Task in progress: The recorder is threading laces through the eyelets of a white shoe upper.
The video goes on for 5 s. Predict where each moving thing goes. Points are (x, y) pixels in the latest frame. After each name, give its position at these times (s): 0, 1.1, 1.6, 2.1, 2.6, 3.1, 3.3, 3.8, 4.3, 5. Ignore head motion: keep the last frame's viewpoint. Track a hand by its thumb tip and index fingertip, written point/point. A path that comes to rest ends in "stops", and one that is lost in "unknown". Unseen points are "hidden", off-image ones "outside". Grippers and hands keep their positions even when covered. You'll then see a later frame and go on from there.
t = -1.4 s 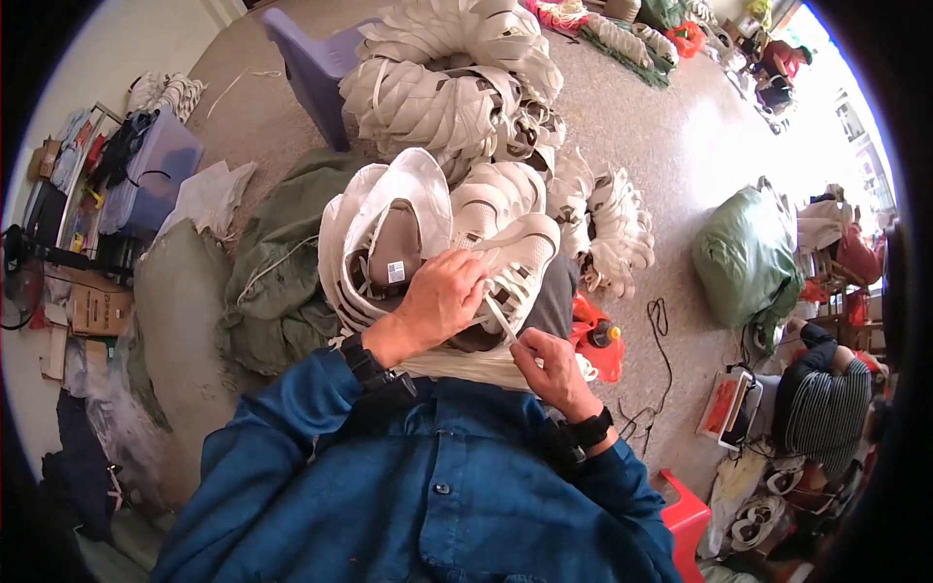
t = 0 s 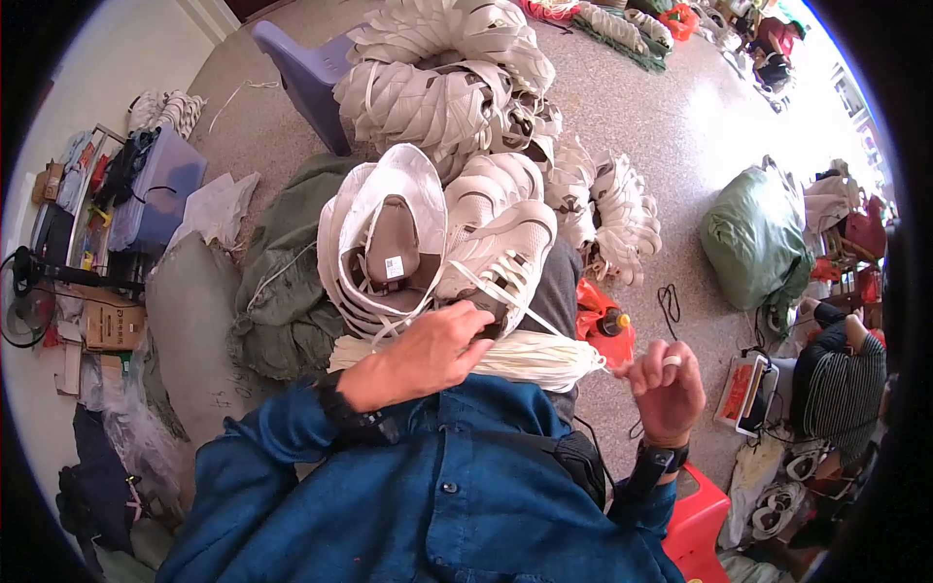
flat white shoelace: (522, 306) (506, 296) (508, 296) (503, 289) (497, 263) (495, 287) (497, 286) (501, 273) (493, 283) (494, 263)
left hand: (484, 342)/(488, 317) (506, 329)/(501, 321) (507, 331)/(501, 323) (499, 324)/(503, 316) (505, 299)/(503, 295) (457, 340)/(455, 333) (468, 344)/(467, 339) (496, 288)/(498, 304) (456, 363)/(453, 345) (468, 309)/(490, 286)
right hand: (693, 357)/(667, 379) (526, 332)/(524, 335) (530, 327)/(532, 327) (518, 328)/(526, 326) (503, 315)/(526, 300) (537, 290)/(546, 280) (535, 284)/(542, 274) (508, 315)/(528, 312) (510, 312)/(527, 304) (489, 303)/(485, 272)

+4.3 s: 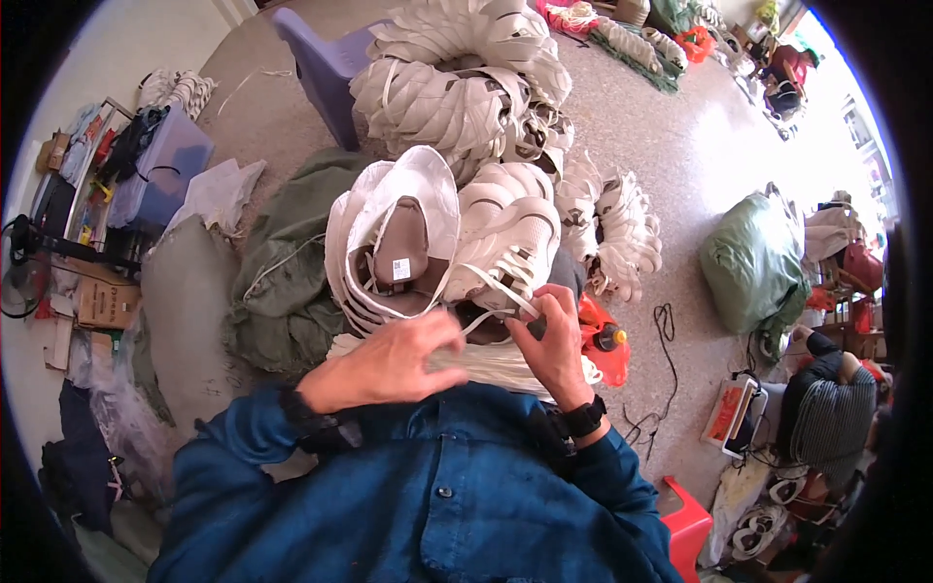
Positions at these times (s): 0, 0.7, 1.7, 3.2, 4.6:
white shoe upper: (504, 262) (506, 256) (508, 267) (511, 265) (517, 295)
flat white shoelace: (501, 291) (506, 273) (506, 286) (518, 309) (492, 299)
left hand: (460, 369)/(458, 351) (476, 317)/(501, 295) (474, 277)/(472, 275) (475, 298)/(476, 277) (459, 294)/(464, 279)
right hand: (515, 322)/(532, 315) (496, 312)/(496, 281) (556, 325)/(551, 333) (598, 392)/(600, 400) (552, 314)/(539, 301)

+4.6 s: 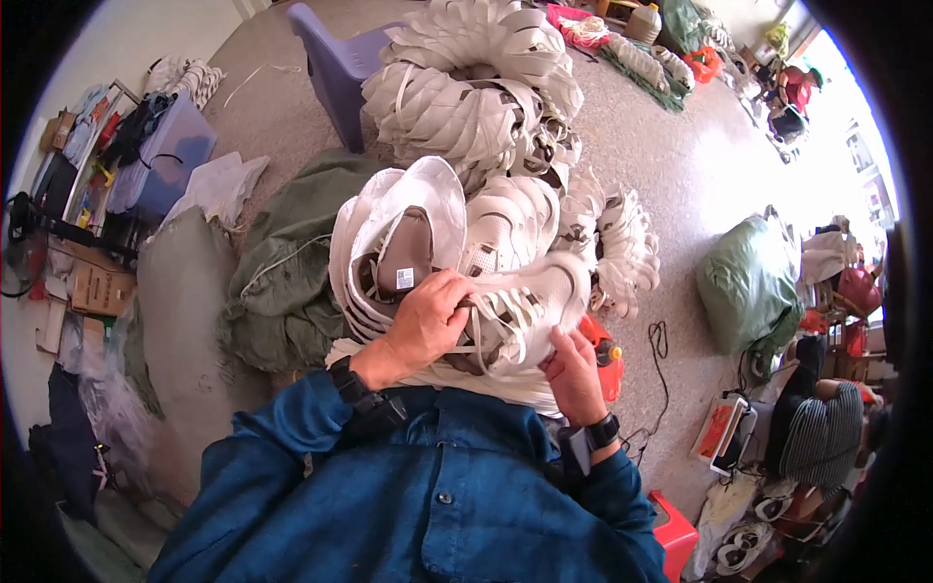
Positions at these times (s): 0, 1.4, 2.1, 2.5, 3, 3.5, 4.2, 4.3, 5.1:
white shoe upper: (522, 310) (400, 222) (322, 216) (306, 341) (326, 299) stops
stack of unlaced white shoe uppers: (510, 222) (493, 227) (516, 238) (569, 293) (553, 293) (540, 280) (556, 283) (558, 285) (551, 277)
left hand: (466, 306)/(472, 292) (457, 313)/(474, 280) (456, 280)/(449, 269) (413, 344)/(405, 332) (469, 322)/(477, 284) (464, 307)/(471, 277) (484, 355)/(486, 346) (490, 351)/(494, 344) (503, 364)/(512, 352)
right hand: (555, 330)/(542, 316) (481, 241)/(510, 225) (549, 168)/(550, 160) (652, 274)/(655, 240) (593, 287)/(590, 266) (576, 262)/(577, 249) (570, 341)/(575, 309) (545, 349)/(548, 322) (559, 377)/(564, 371)

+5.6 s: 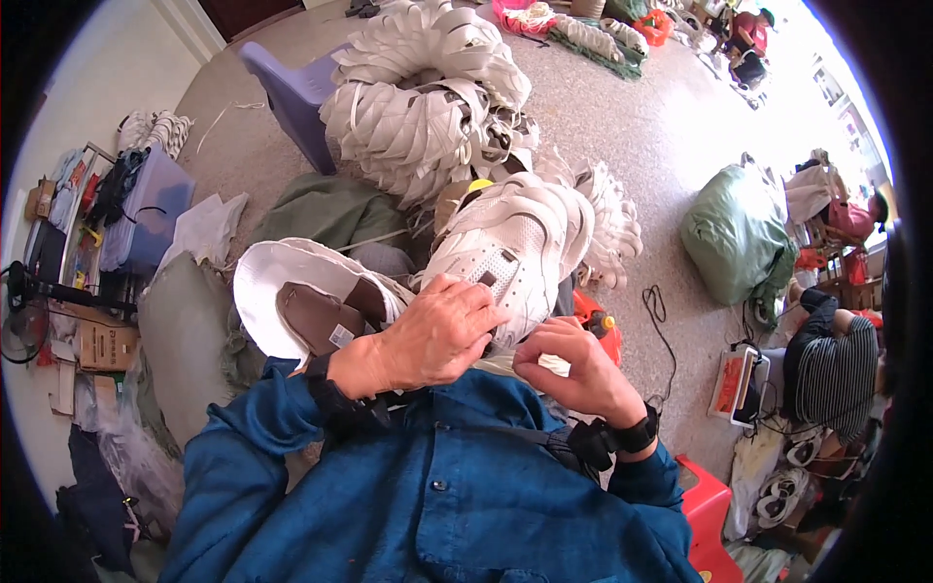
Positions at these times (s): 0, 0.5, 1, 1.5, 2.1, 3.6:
left hand: (488, 342)/(499, 321) (440, 381)/(453, 369) (494, 271)/(518, 253) (515, 211)/(517, 219) (438, 332)/(439, 252) (458, 264)/(477, 222)
right hand: (522, 372)/(523, 364) (529, 360)/(518, 343) (551, 303)/(550, 282) (515, 347)/(501, 320) (556, 299)/(562, 271) (522, 283)/(527, 277)

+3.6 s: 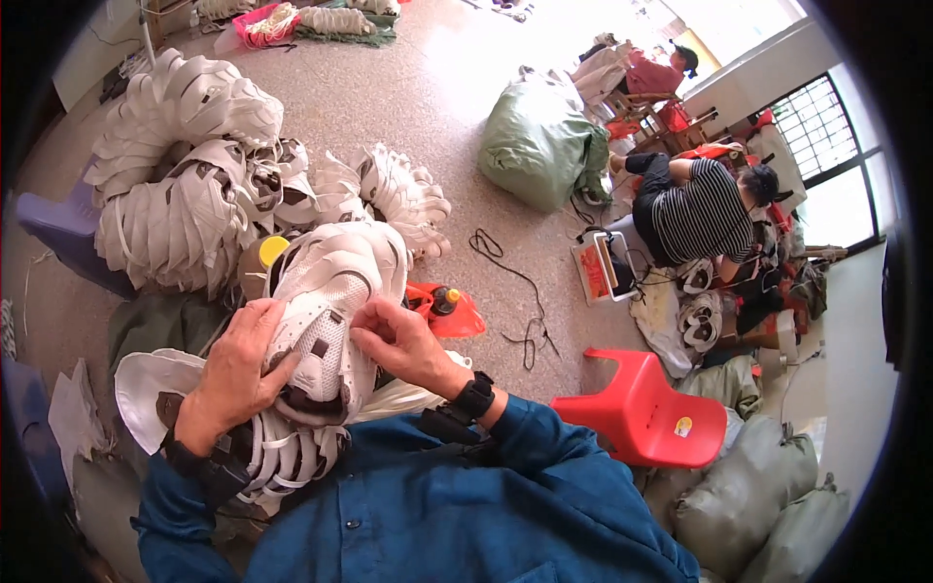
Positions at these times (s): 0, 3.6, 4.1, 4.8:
right hand: (356, 335)/(358, 325) (788, 507)/(817, 467) (450, 374)/(441, 367) (358, 385)/(359, 311)

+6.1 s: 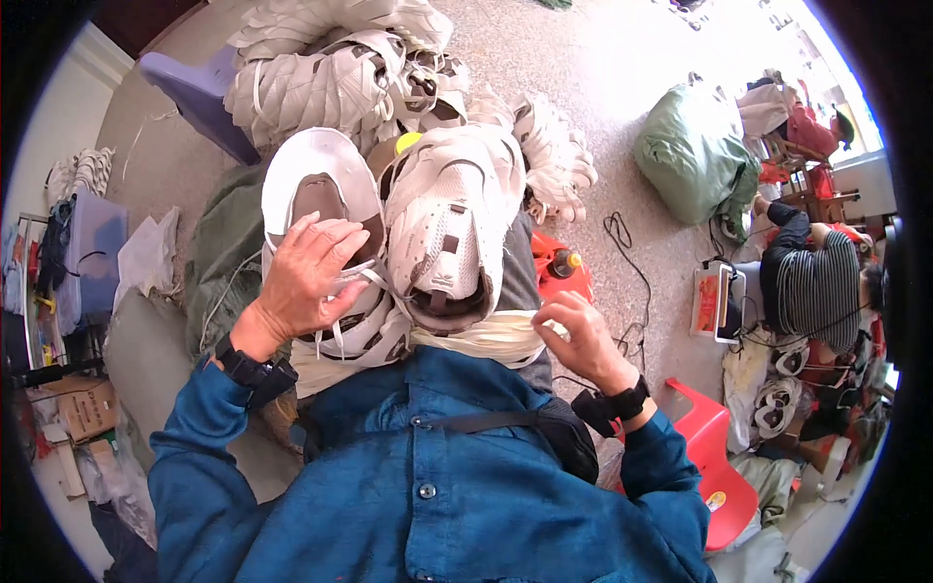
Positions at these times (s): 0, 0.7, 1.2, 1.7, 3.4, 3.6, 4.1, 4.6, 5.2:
stack of unlaced white shoe uppers: (453, 226) (453, 226) (453, 226) (453, 226) (452, 215) (449, 214) (454, 210) (461, 207) (462, 206)
stack of laced white shoe uppers: (350, 324) (326, 319) stops
flat white shoelace: hidden (505, 338) (495, 280) (511, 333) (492, 267) (487, 261) (470, 252) (473, 255) (461, 250)
left hand: (357, 280)/(366, 233) (478, 378)/(495, 345) (395, 235)/(412, 264) (342, 353)/(343, 347) (488, 299)/(475, 255) (488, 301)/(476, 255) (475, 297)/(469, 261) (477, 295)/(476, 253) (469, 306)/(474, 294)
right hand: (543, 324)/(543, 319) (525, 337)/(527, 334) (578, 345)/(570, 355) (699, 298)/(688, 318) (506, 257)/(499, 255) (497, 250)/(495, 251) (486, 251)/(485, 242) (479, 249)/(485, 245) (471, 256)/(487, 260)

